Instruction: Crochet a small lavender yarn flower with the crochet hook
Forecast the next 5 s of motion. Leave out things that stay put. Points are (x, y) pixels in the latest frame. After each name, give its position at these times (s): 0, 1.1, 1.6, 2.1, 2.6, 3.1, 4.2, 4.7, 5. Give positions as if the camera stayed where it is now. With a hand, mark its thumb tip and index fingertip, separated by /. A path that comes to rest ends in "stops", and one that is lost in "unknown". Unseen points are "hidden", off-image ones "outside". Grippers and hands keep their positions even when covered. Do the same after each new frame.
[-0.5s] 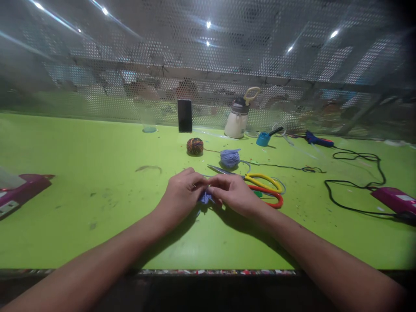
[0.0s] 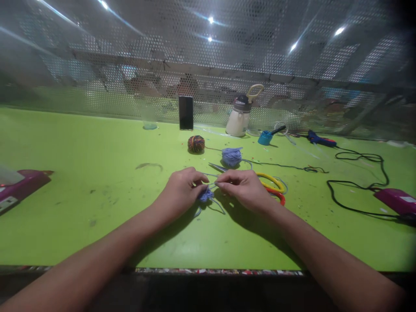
left hand: (205, 185)/(209, 187) (194, 189)/(193, 197) (200, 187)/(192, 193) (214, 192)/(200, 202) (208, 196)/(212, 199) (211, 192)/(214, 194) (208, 193)/(211, 195) (206, 187)/(211, 191) (209, 185)/(210, 188)
right hand: (219, 184)/(216, 188) (232, 194)/(228, 201) (230, 193)/(224, 197) (213, 198)/(215, 201) (211, 196)/(214, 197) (215, 182)/(205, 177) (213, 192)/(203, 187) stops

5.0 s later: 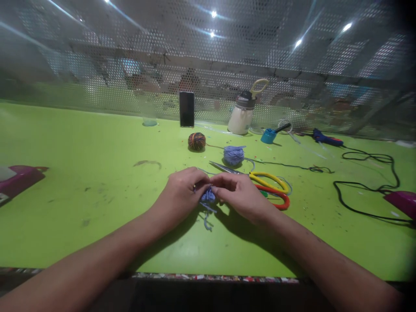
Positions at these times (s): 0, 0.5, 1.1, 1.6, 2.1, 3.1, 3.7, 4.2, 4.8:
small lavender crocheted flower: (209, 196) (211, 199) (208, 188) (208, 187) (208, 190) (218, 201) (217, 195) (212, 189) (219, 198)
left hand: (209, 184)/(210, 187) (211, 187)/(209, 192) (214, 182)/(207, 184) (215, 179)/(207, 182) (215, 180)/(209, 184) (217, 190)/(217, 193) (217, 184)/(217, 187) (219, 179)/(212, 185) (219, 186)/(219, 192)
right hand: (211, 190)/(204, 189) (214, 191)/(214, 193) (215, 180)/(211, 175) (217, 183)/(209, 183) (217, 189)/(214, 192) (223, 189)/(220, 197) (221, 185)/(220, 191) (220, 185)/(214, 180) (220, 182)/(216, 181)

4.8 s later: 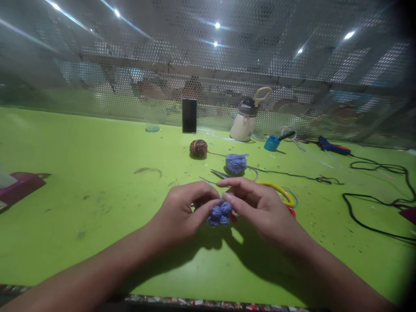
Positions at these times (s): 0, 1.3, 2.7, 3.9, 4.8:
small lavender crocheted flower: (220, 213) (227, 198) (220, 196) (216, 199) (217, 200)
left hand: (221, 200)/(221, 206) (215, 205)/(212, 216) (222, 201)/(222, 199) (218, 193)/(217, 198) (219, 192)/(212, 197)
right hand: (222, 196)/(218, 194) (247, 186)/(246, 195) (222, 197)/(222, 200) (223, 202)/(220, 201) (221, 200)/(220, 194)

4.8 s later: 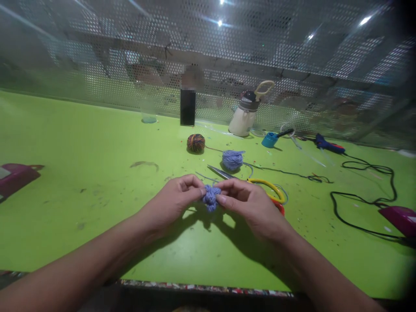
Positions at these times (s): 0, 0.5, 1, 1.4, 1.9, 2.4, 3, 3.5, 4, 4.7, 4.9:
left hand: (213, 190)/(206, 194) (213, 195)/(215, 196) (212, 195)/(216, 195) (211, 194)/(208, 201) (215, 200)/(215, 203) (211, 198)/(215, 197) (218, 206)/(218, 194) (217, 204)/(212, 195) (210, 198)/(212, 186) (200, 174)/(200, 181) (214, 198)/(210, 197)
right hand: (215, 199)/(215, 192) (223, 187)/(217, 187) (211, 202)/(216, 207) (211, 205)/(217, 212) (215, 188)/(218, 200) (222, 178)/(217, 187) (215, 201)/(218, 194) (219, 202)/(221, 194) (218, 204)/(216, 186) (216, 204)/(213, 187) (213, 204)/(211, 189)

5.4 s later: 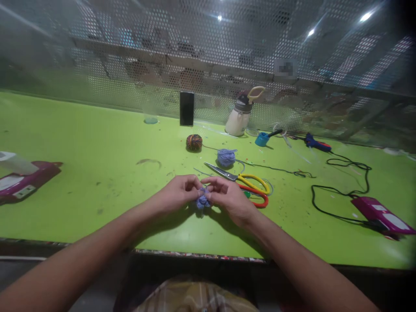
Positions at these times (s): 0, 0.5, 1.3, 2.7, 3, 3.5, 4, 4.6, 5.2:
small lavender crocheted flower: (203, 199) (201, 193) (204, 189) (202, 187) (200, 186) (200, 178) (193, 170) (203, 178) (206, 183)
left hand: (210, 194)/(203, 193) (205, 186)/(200, 189) (205, 184)/(200, 187) (195, 165)/(196, 163) (203, 177)/(198, 183) (199, 170)/(198, 176) (192, 162)/(190, 167) (200, 171)/(194, 179) (202, 182)/(203, 167)
right hand: (203, 196)/(202, 183) (214, 183)/(212, 177) (221, 174)/(221, 172) (205, 190)/(209, 192) (209, 180)/(206, 185) (207, 187)/(208, 197) (211, 203)/(211, 201) (205, 183)/(205, 184) (208, 187)/(209, 187)

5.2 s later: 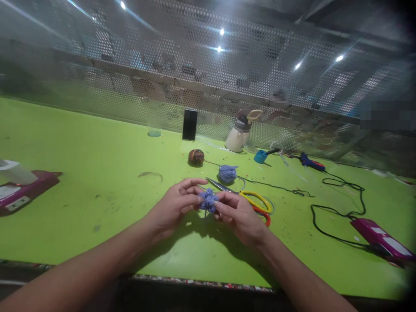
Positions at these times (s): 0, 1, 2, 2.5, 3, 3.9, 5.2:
small lavender crocheted flower: (209, 200) (208, 198) (205, 201) (197, 186) (185, 182) (195, 181) (206, 206)
left hand: (207, 199)/(207, 184) (210, 209)/(214, 189) (209, 197)/(209, 195) (198, 183)/(198, 181) (170, 162)/(170, 159) (198, 185)/(199, 180) (210, 204)/(214, 198)
right hand: (213, 205)/(214, 205) (221, 194)/(216, 197) (210, 203)/(210, 203) (204, 208)/(201, 213) (216, 187)/(216, 180) (210, 191)/(208, 185) (209, 205)/(211, 210)

